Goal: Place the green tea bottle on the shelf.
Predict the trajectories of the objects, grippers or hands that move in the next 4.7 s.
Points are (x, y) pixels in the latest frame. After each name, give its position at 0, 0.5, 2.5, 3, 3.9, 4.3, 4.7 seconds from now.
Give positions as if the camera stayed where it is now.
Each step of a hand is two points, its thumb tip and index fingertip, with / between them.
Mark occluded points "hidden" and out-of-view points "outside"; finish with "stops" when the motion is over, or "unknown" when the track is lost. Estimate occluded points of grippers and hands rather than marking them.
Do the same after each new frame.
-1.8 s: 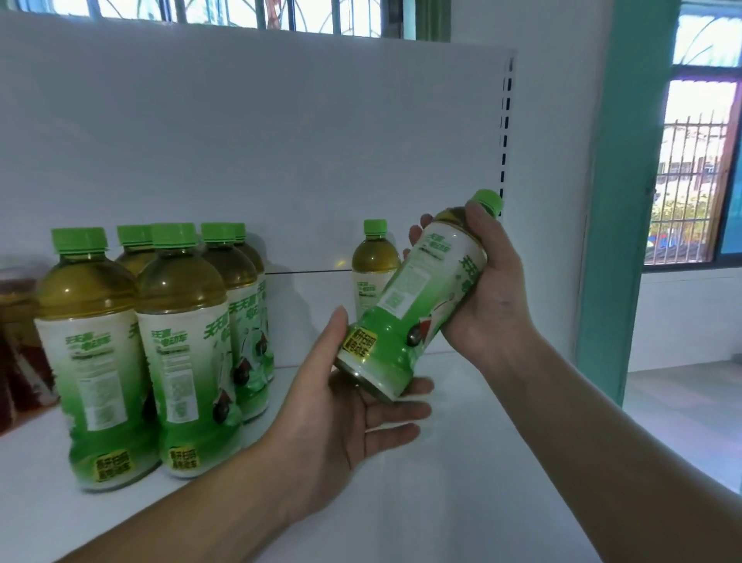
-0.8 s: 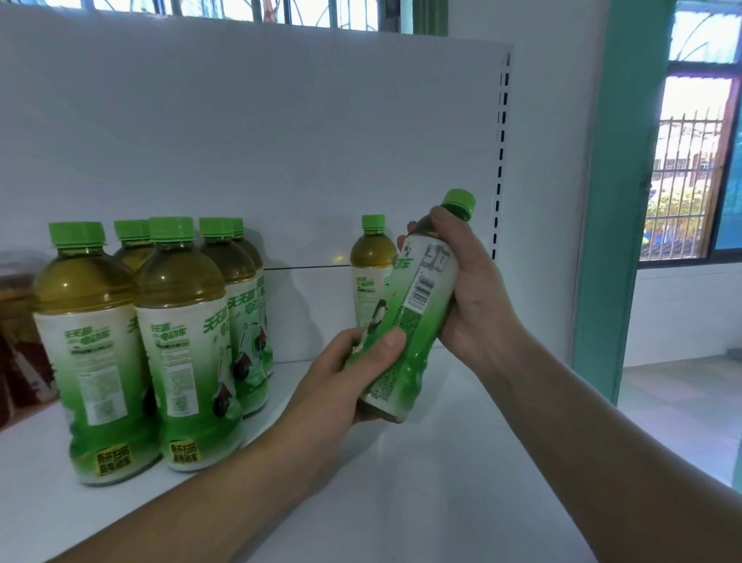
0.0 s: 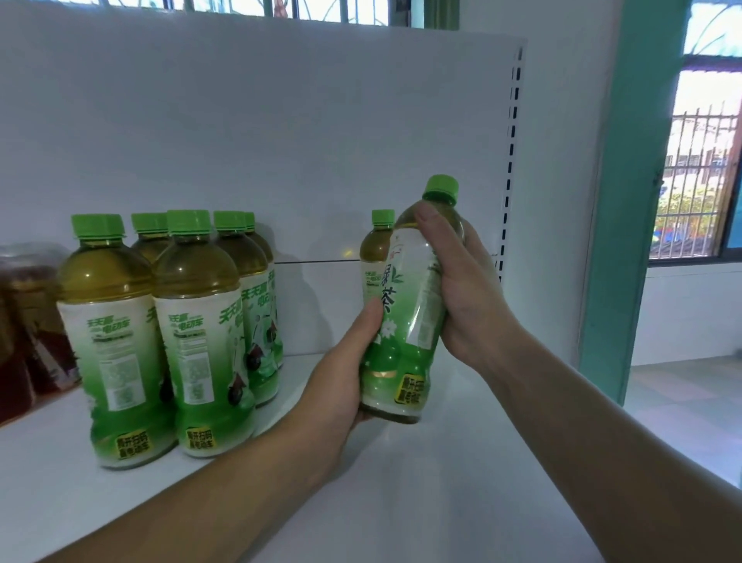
green tea bottle: (412, 304) (393, 301) (447, 286) (374, 275) (311, 320) (306, 301) (300, 295)
left hand: (382, 300)/(419, 312) (359, 285)/(416, 315) (388, 286)/(443, 310) (392, 351)/(376, 290) (217, 245)/(229, 248) (215, 250)/(218, 268) (216, 246)/(220, 261)
right hand: (410, 213)/(404, 221) (397, 227)/(391, 211) (460, 197)/(412, 228) (337, 308)/(352, 211) (299, 353)/(309, 308) (289, 333)/(307, 306) (304, 315)/(315, 295)

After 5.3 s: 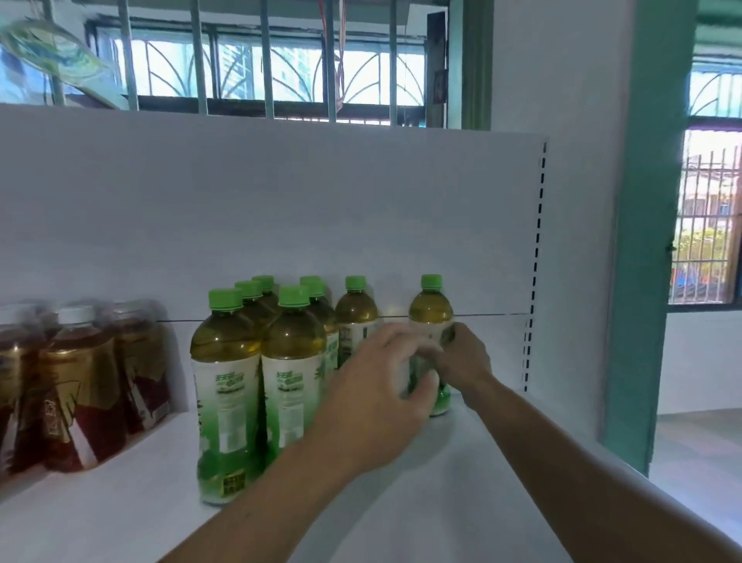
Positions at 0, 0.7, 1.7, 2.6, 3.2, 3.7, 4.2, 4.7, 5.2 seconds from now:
green tea bottle: (431, 339) (476, 354) (472, 354) (470, 363) (450, 367) (453, 383) (425, 362) (435, 320) (474, 366)
left hand: (432, 365)/(445, 349) (461, 403)/(475, 398) (426, 375)/(437, 374) (446, 387)/(448, 386) (417, 366)/(480, 406) (429, 355)/(502, 413) (440, 443)/(420, 383) (435, 401)/(394, 346) (494, 450)/(454, 350)
right hand: (411, 342)/(435, 338) (492, 284)/(454, 290) (478, 286)/(471, 281) (472, 290)/(464, 286) (461, 299)/(441, 294) (440, 314)/(425, 332) (400, 386)/(421, 298) (446, 334)/(441, 291) (477, 309)/(430, 327)

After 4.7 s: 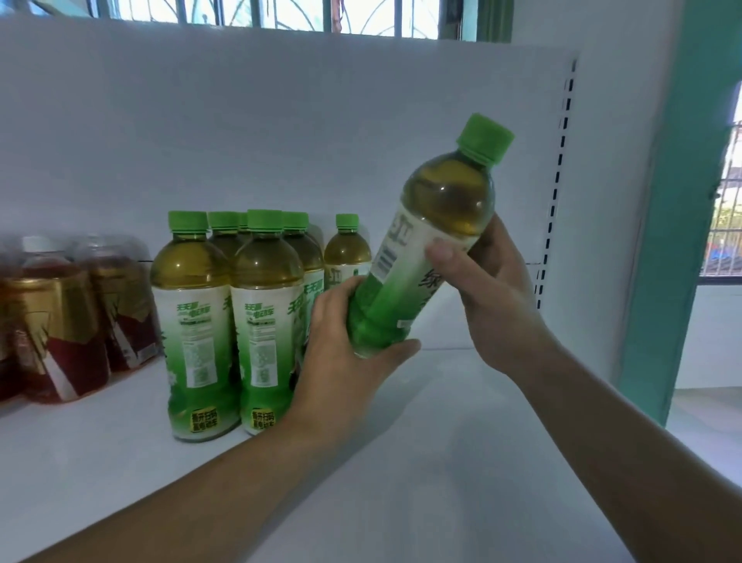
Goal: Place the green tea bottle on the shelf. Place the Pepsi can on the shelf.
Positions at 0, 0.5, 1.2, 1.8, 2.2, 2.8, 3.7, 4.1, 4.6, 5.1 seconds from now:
green tea bottle: (420, 241) (460, 291) (366, 322) (355, 310) (353, 307) (332, 479) stops
left hand: (422, 342)/(377, 279) (480, 389)/(441, 277) (289, 231)/(304, 217) (285, 243)/(292, 245) (287, 255)/(298, 231) outside outside outside outside outside
right hand: (431, 256)/(431, 212) (471, 229)/(419, 259) (326, 300)/(343, 274) (330, 338)/(341, 313) (324, 341)/(372, 303) (381, 543)/(400, 522) outside outside outside outside

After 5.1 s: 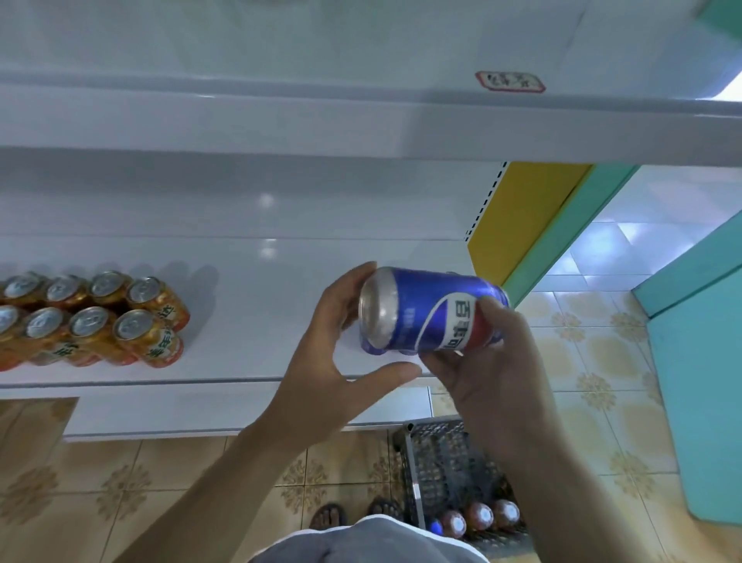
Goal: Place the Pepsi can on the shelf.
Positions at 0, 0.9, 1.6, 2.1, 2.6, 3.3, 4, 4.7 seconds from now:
blue Pepsi can: (431, 311) (400, 323) (391, 327) (388, 328) (413, 353) (527, 467) (588, 496) (486, 487)
left hand: (412, 362)/(380, 274) (351, 302)/(365, 272) (363, 310)/(368, 270) (366, 327)/(361, 279) (410, 390)/(402, 289) (493, 483)/(491, 442) (575, 515)/(562, 502) (482, 489)/(475, 481)
right hand: (464, 299)/(438, 297) (417, 308)/(424, 281) (401, 320)/(427, 281) (418, 326)/(423, 280) (422, 331)/(384, 371) (511, 471)/(542, 444) (581, 506)/(588, 483) (488, 490)/(485, 471)

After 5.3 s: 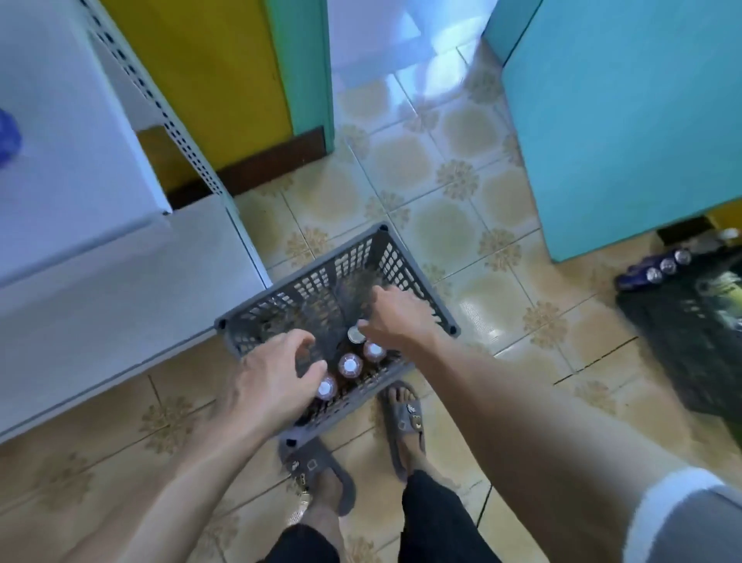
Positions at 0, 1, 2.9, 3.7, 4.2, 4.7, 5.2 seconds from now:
left hand: (326, 352)/(315, 332) outside unknown
right hand: (359, 317)/(372, 304) outside unknown

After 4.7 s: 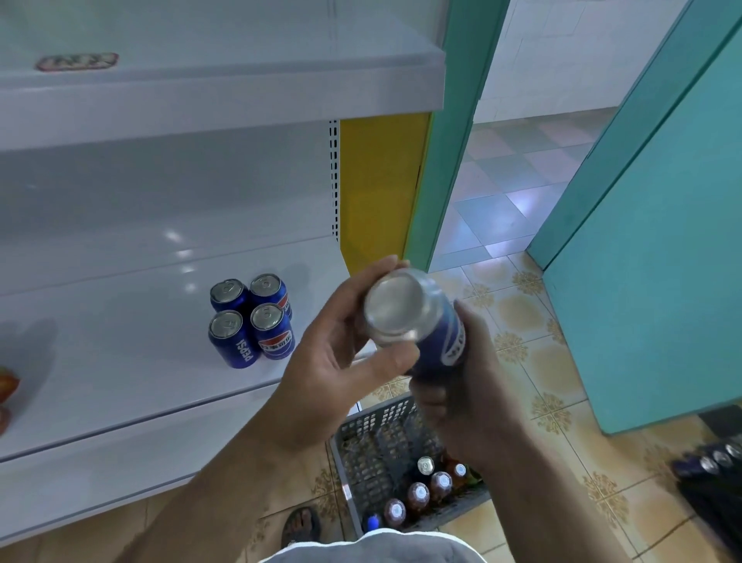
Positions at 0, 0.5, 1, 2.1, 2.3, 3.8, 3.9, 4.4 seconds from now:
blue Pepsi can: (417, 323) (421, 342) (447, 409) (391, 472) (394, 482) (384, 487) stops
left hand: (418, 348)/(394, 271) (406, 391)/(388, 317) (438, 451)/(419, 397) (377, 493)/(369, 483) (377, 503)/(370, 493) (257, 409)/(241, 387) (236, 402)/(224, 381) (234, 386)/(230, 355)
right hand: (449, 300)/(402, 339) (417, 331)/(431, 314) (427, 434)/(440, 378) (389, 480)/(391, 454) (395, 490)/(392, 469) (264, 362)/(289, 319) (253, 348)/(281, 307) (255, 340)/(290, 308)

